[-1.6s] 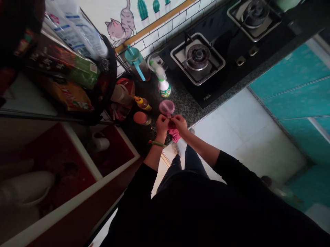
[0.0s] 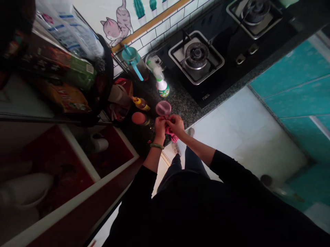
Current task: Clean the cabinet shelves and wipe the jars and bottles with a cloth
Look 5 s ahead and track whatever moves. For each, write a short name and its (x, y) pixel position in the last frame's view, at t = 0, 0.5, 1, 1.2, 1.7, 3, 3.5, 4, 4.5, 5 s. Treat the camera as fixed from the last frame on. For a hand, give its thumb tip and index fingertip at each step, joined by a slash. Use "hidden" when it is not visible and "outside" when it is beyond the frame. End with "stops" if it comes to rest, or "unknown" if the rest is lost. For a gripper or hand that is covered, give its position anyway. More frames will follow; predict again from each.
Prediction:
glass spice jar with pink hinged lid: (163, 109) (161, 108) (161, 110) (161, 109) (162, 111) (172, 112) (198, 106) (202, 102) (197, 98) (195, 94)
pink cloth: (172, 134) (177, 130) (178, 116) (163, 110) (164, 112) (190, 117) (237, 119) (206, 113) stops
small white spoon: hidden hidden hidden hidden hidden (174, 111) (201, 103) (204, 98) (200, 95) (225, 73)
right hand: (168, 122)/(169, 122) (176, 119)/(179, 113) (179, 113)/(176, 107) (163, 114)/(159, 105) (165, 111)/(163, 110) (188, 113)/(187, 107) (228, 114)/(225, 106) unknown

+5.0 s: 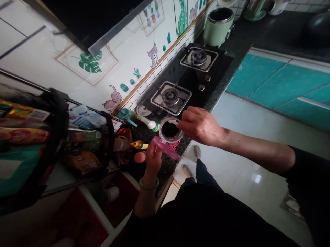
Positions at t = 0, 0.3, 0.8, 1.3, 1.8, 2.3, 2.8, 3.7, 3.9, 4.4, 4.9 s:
glass spice jar with pink hinged lid: (171, 131) (172, 131) (172, 131) (174, 134) (172, 134) (174, 135) (172, 136) (168, 136) (168, 135) (165, 134) (156, 136)
small white spoon: (173, 123) (176, 128) (176, 125) (172, 129) (178, 132) (177, 131) (176, 130) (166, 133) (165, 133) (165, 132) hidden
left hand: (163, 144)/(163, 142) (163, 143)/(164, 144) (164, 145)/(163, 143) (165, 148)/(166, 148) (164, 148)/(164, 149) (164, 149)/(166, 151) (163, 150)/(164, 150) (162, 151)/(159, 148) (161, 149)/(159, 146) (157, 148)/(160, 148) (147, 145)/(150, 152)
right hand: (180, 125)/(182, 130) (180, 127)/(182, 129) (184, 123)/(186, 124) (177, 131)/(176, 132) (183, 132)/(186, 133) (181, 126)/(186, 128) (182, 128)/(185, 128) (171, 134)/(174, 123) (169, 134)/(173, 124) (171, 132)/(171, 125) (177, 131)/(171, 130)

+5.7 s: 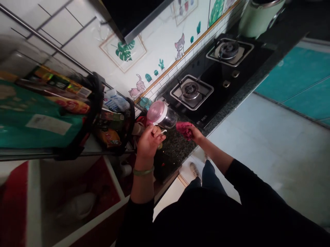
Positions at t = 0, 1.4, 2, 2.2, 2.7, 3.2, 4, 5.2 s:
glass spice jar with pink hinged lid: (162, 115) (239, 114) outside hidden hidden outside hidden hidden

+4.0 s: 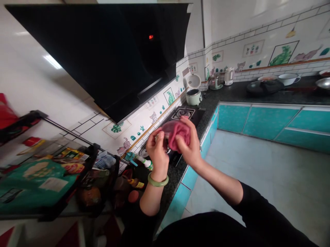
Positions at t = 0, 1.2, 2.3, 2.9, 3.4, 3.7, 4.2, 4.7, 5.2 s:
glass spice jar with pink hinged lid: (168, 132) (174, 140) (178, 137) (175, 137) (174, 144) (176, 141) stops
pink cloth: (180, 134) (190, 140) (188, 144) (183, 143) (192, 139) (188, 142) (190, 142) (195, 140) (192, 142)
left hand: (162, 131)/(161, 129) (164, 135)/(161, 133) (169, 137)/(166, 133) (172, 141)/(169, 136) (158, 137)/(161, 136) (166, 137)/(164, 135) stops
right hand: (178, 131)/(181, 119) (184, 143)/(182, 126) (179, 150)/(185, 127) (172, 149)/(182, 127) (184, 140)/(184, 128) (181, 150)/(181, 128) (182, 150)/(182, 128) (184, 141)/(184, 128) (181, 149)/(183, 129)

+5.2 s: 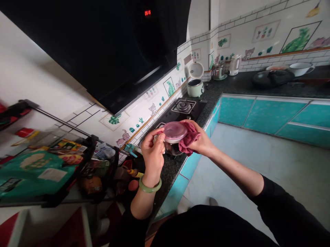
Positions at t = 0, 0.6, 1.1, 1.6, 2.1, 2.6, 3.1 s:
glass spice jar with pink hinged lid: (174, 137) (174, 137) (170, 136) (174, 137) (170, 151) (179, 148) (171, 141)
pink cloth: (189, 138) (191, 134) (195, 125) (187, 136) (171, 148) (181, 139) (176, 128)
left hand: (164, 133)/(162, 130) (162, 133)/(161, 131) (154, 131)/(156, 128) (168, 140)/(168, 138) (170, 147)/(166, 142) (166, 146)/(163, 137) (146, 134)/(151, 145)
right hand: (178, 146)/(180, 124) (180, 139)/(180, 124) (193, 117)/(190, 117) (185, 127)/(179, 124) (166, 150)/(161, 142) (165, 135)/(166, 138) (167, 114)/(164, 119)

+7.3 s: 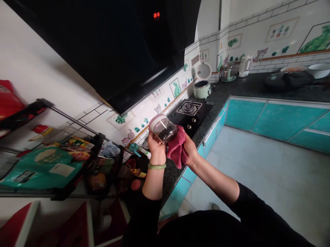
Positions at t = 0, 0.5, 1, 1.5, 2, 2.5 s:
glass spice jar with pink hinged lid: hidden hidden (168, 133) (178, 140) (172, 130) (174, 128)
pink cloth: (177, 147) (179, 150) (187, 147) (190, 132) (182, 156) (186, 140)
right hand: (178, 128)/(172, 130) (184, 132)/(178, 130) (189, 144)/(184, 130) (189, 122)/(182, 120) (183, 130)/(175, 134) (189, 128)/(185, 122)

